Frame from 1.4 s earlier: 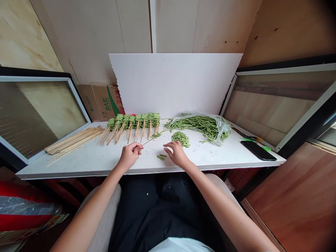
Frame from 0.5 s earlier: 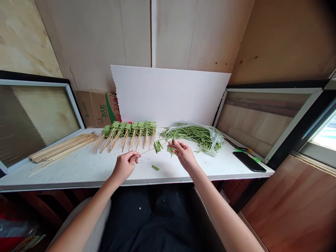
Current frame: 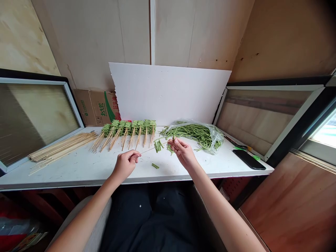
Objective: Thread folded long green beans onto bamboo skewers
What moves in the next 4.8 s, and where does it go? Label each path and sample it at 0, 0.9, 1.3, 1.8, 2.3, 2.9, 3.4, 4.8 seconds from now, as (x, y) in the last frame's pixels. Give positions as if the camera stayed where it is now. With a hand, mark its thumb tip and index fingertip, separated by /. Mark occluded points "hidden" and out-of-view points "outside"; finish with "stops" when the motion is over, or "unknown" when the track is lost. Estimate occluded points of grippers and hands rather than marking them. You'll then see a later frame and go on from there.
short green bean piece: (173, 139) (172, 140) (172, 140) (171, 141) (171, 140) (173, 140) (170, 140) (165, 143)
left hand: (137, 154)/(140, 157) (136, 155)/(139, 158) (134, 155)/(138, 157) (130, 156)/(137, 156) (131, 158)/(138, 157) (139, 155)/(141, 154) (131, 154)/(138, 154) (131, 158)/(141, 157)
right hand: (175, 140)/(173, 139) (174, 140)/(172, 140) (173, 141)/(171, 140) (172, 142)/(170, 142) (172, 141)/(169, 142) (175, 138)/(174, 139) (171, 141)/(170, 141) (166, 145)/(166, 146)

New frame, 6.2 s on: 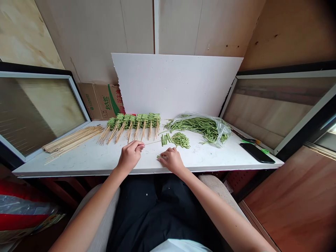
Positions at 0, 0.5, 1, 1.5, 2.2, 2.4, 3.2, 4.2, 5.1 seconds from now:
short green bean piece: (160, 157) (164, 154) (167, 150) (177, 134) (177, 135) (176, 135) (175, 139) (174, 139) (172, 139)
left hand: (140, 145)/(144, 147) (139, 145)/(142, 147) (137, 145)/(141, 146) (136, 144)/(140, 145) (139, 145)/(142, 147) (138, 145)/(142, 147) (133, 148)/(140, 148) stops
right hand: (159, 157)/(161, 156) (165, 154)/(163, 154) (169, 149)/(165, 150) (179, 135)/(176, 135) (178, 135)/(175, 136) (178, 136)/(175, 136) (175, 138)/(174, 138) (175, 137)/(174, 139) (172, 139)/(172, 142)

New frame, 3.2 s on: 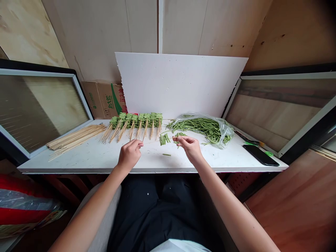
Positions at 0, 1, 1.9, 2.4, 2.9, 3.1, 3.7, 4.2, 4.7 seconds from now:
bamboo skewer with green bean pieces: (157, 141) (157, 141) (156, 141) (157, 140) (152, 139) (152, 139) (151, 137) (155, 138) (155, 139)
short green bean piece: (168, 139) (168, 138) (167, 139) (168, 138) (161, 137) (161, 137) (161, 134) (166, 136) (166, 135)
short green bean piece: (177, 139) (177, 138) (175, 139) (172, 138) (173, 148) (172, 153) (171, 141) (178, 134) (177, 135)
right hand: (178, 138)/(177, 137) (177, 137)/(177, 139) (175, 139)/(175, 142) (177, 139)/(173, 139) (172, 148)/(170, 147) (170, 156)/(171, 157) (173, 142)/(171, 145) (180, 135)/(179, 135) (179, 135)/(178, 135)

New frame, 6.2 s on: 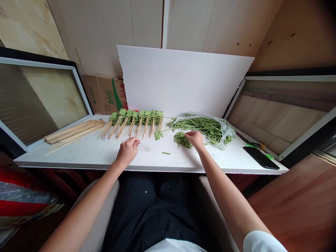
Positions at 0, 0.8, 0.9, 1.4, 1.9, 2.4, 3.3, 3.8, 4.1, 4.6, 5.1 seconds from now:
short green bean piece: (166, 153) (166, 153) (166, 153) (166, 145) (177, 133) (176, 132) (175, 133) (175, 134) stops
right hand: (185, 134)/(185, 135) (179, 138)/(178, 139) (169, 148)/(170, 149) (165, 144)/(166, 143) (177, 135)/(175, 135) (177, 134)/(174, 134) (177, 134)/(173, 135) (176, 135)/(172, 137) stops

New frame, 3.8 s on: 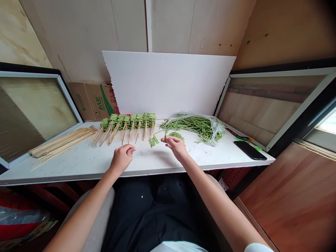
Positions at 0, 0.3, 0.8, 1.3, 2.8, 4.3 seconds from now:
bamboo skewer with green bean pieces: (148, 143) (146, 144) (147, 144) (147, 143) (147, 142) (135, 148)
short green bean piece: (156, 140) (155, 141) (156, 140) (156, 140) (155, 137) (143, 146)
left hand: (131, 149)/(134, 151) (130, 149)/(133, 151) (128, 149)/(133, 150) (126, 150)/(133, 150) (129, 148)/(133, 148) (121, 151)/(122, 153)
right hand: (167, 137)/(164, 138) (166, 137)/(163, 140) (166, 137)/(164, 139) (166, 138)/(163, 139) (166, 138)/(165, 136) (194, 130)/(189, 125)

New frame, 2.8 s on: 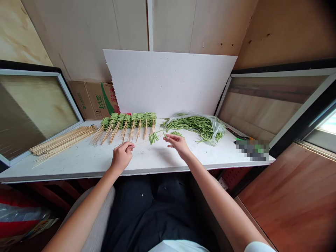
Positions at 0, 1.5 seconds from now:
bamboo skewer with green bean pieces: (147, 141) (135, 147)
short green bean piece: (156, 137) (143, 145)
left hand: (129, 147)/(134, 147) (121, 150)/(123, 152)
right hand: (166, 137)/(166, 136) (195, 129)/(190, 124)

